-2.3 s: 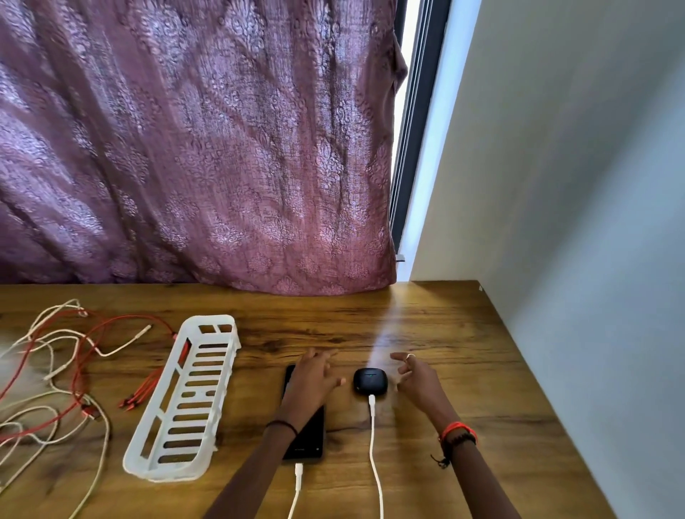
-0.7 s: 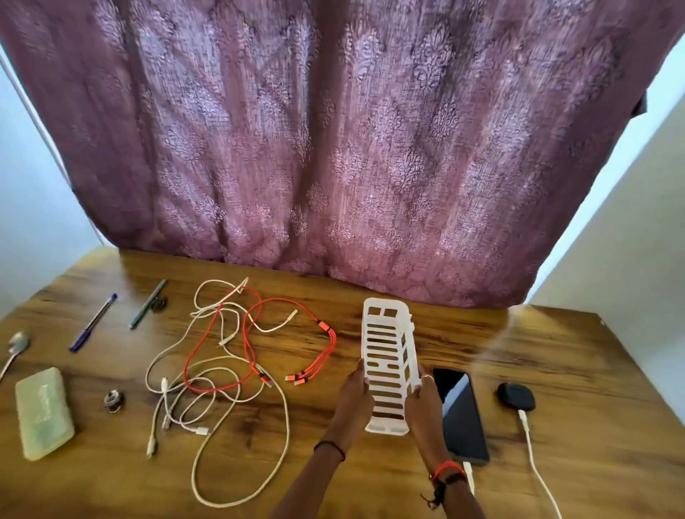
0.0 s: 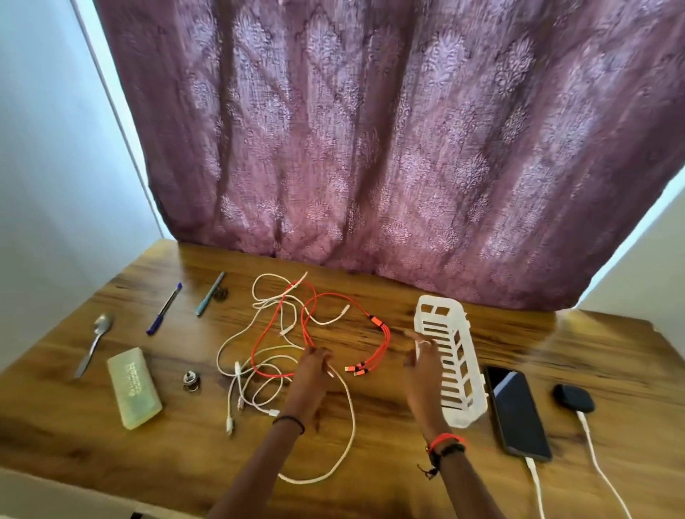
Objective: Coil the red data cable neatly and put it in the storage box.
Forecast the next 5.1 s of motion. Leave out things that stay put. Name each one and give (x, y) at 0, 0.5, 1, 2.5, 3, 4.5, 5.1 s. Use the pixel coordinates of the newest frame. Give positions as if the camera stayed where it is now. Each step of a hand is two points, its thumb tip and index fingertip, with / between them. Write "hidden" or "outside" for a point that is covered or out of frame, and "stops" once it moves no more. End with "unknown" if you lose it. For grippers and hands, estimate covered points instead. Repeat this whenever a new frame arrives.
red multi-head data cable: (308, 326) (309, 319) (318, 328) (312, 275) (317, 271) (369, 247) (365, 247)
left hand: (322, 369)/(330, 360) (310, 368)/(311, 377) (317, 320)/(322, 316) (331, 184)/(351, 171) (329, 146)/(350, 125) (336, 160)/(344, 171) (339, 147)/(365, 149)
right hand: (410, 356)/(405, 326) (340, 349)/(330, 344) (332, 327)/(321, 316) (349, 161)/(341, 156) (358, 192)/(365, 178) (354, 150)/(353, 148) (365, 154)/(356, 147)

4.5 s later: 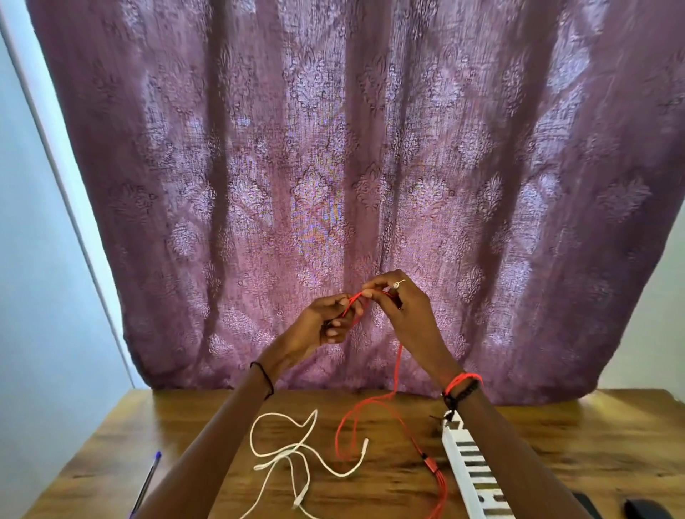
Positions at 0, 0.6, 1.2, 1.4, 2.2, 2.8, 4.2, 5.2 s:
red multi-head data cable: (395, 385) (391, 385) (350, 310) (346, 301) (357, 315) (354, 300) (355, 314) (360, 275)
left hand: (352, 305)/(361, 314) (360, 300)/(379, 290) (333, 265)/(339, 248) (346, 276)/(350, 261) (347, 323)/(353, 331) (349, 294)/(369, 282) (345, 312)/(359, 314) (343, 271)/(368, 253)
right hand: (368, 292)/(366, 290) (377, 291)/(367, 285) (363, 333)/(350, 315) (366, 333)/(353, 316) (388, 299)/(379, 291) (375, 301)/(370, 291) (370, 306)/(366, 300) (379, 289)/(371, 265)

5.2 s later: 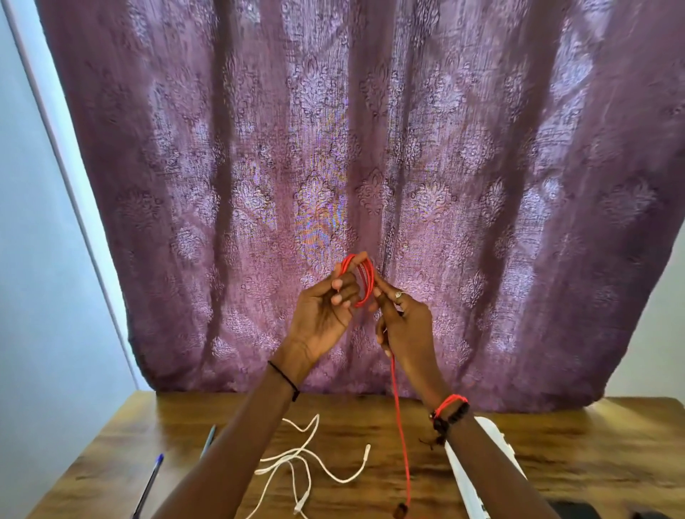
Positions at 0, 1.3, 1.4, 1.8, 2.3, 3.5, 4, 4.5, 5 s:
red multi-head data cable: (362, 280) (360, 276) (361, 281) (364, 286) (360, 274) (364, 270) (348, 292) (359, 331) (373, 332)
left hand: (344, 276)/(370, 258) (360, 283)/(369, 289) (357, 285)/(372, 289) (356, 288)/(375, 287) (351, 266)/(375, 258) (369, 278)/(370, 288) (355, 304)/(358, 296) (353, 333)/(360, 346) (362, 331)/(381, 327)
right hand: (381, 294)/(372, 271) (385, 284)/(377, 280) (383, 279)/(377, 273) (385, 272)/(379, 261) (377, 261)/(370, 251) (350, 333)/(343, 325) (354, 342)/(347, 330) (384, 326)/(375, 319) (384, 299)/(374, 288)

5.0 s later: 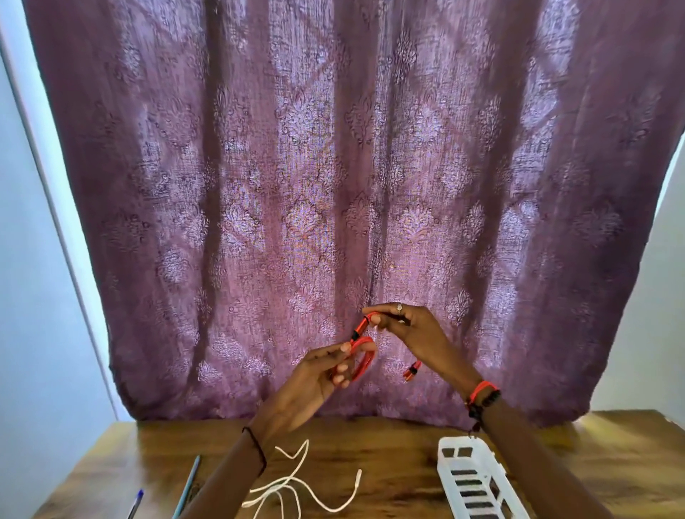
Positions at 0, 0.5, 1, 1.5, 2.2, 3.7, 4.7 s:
red multi-head data cable: (362, 353) (354, 348) (360, 353) (359, 355) (349, 354) (369, 337) (363, 346)
left hand: (351, 353)/(370, 348) (348, 337)/(363, 338) (354, 341)/(372, 341) (350, 338)/(364, 342) (334, 339)/(344, 346) (355, 320)/(366, 326) (349, 329)/(359, 334)
right hand: (372, 320)/(362, 309) (360, 335)/(364, 328) (355, 351)/(348, 343) (357, 348)/(354, 356) (354, 356)/(353, 344) (381, 329)/(374, 311) (380, 331)/(373, 333)

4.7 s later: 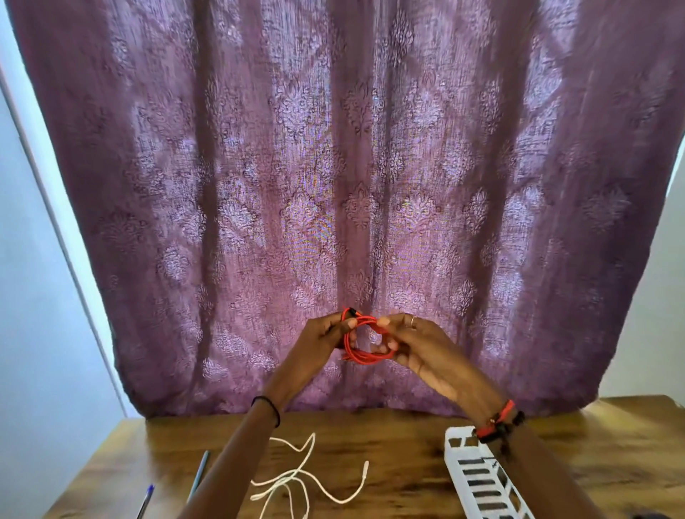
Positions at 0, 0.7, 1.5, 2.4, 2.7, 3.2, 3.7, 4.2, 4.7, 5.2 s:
red multi-head data cable: (366, 339) (360, 351) (351, 345) (359, 350) (360, 351) (360, 357) (362, 357) (367, 363) (365, 365) (353, 359)
left hand: (351, 322)/(361, 327) (358, 331)/(369, 331) (333, 335)/(343, 333) (339, 344)/(352, 339) (340, 344)/(350, 336) (344, 348)/(344, 345) (347, 356)/(350, 350) (349, 361)/(354, 351) (344, 364)/(350, 357) (343, 367)/(351, 365)
right hand: (382, 323)/(376, 326) (384, 332)/(370, 335) (396, 337)/(396, 335) (371, 370)/(368, 360) (357, 364)/(356, 355) (364, 366)/(360, 360) (369, 362)/(357, 357) (364, 361)/(360, 360) (376, 393)/(368, 382) (383, 367)/(373, 358)

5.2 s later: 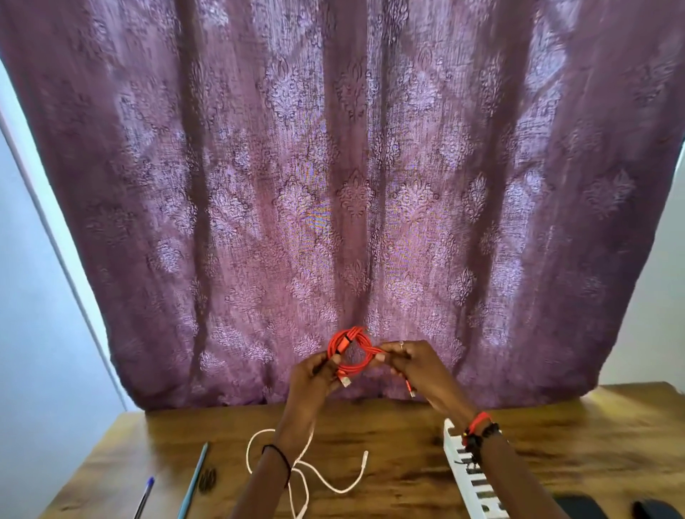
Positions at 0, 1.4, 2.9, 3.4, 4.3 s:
red multi-head data cable: (350, 351) (359, 378) (356, 376) (359, 375) (368, 376)
left hand: (340, 359)/(348, 357) (359, 368)/(362, 363) (343, 370)/(353, 366) (343, 364)/(354, 361) (357, 368)/(363, 367)
right hand: (380, 358)/(370, 349) (380, 363)/(377, 370) (362, 379)/(369, 376) (363, 375)/(362, 365) (369, 378)/(369, 369)

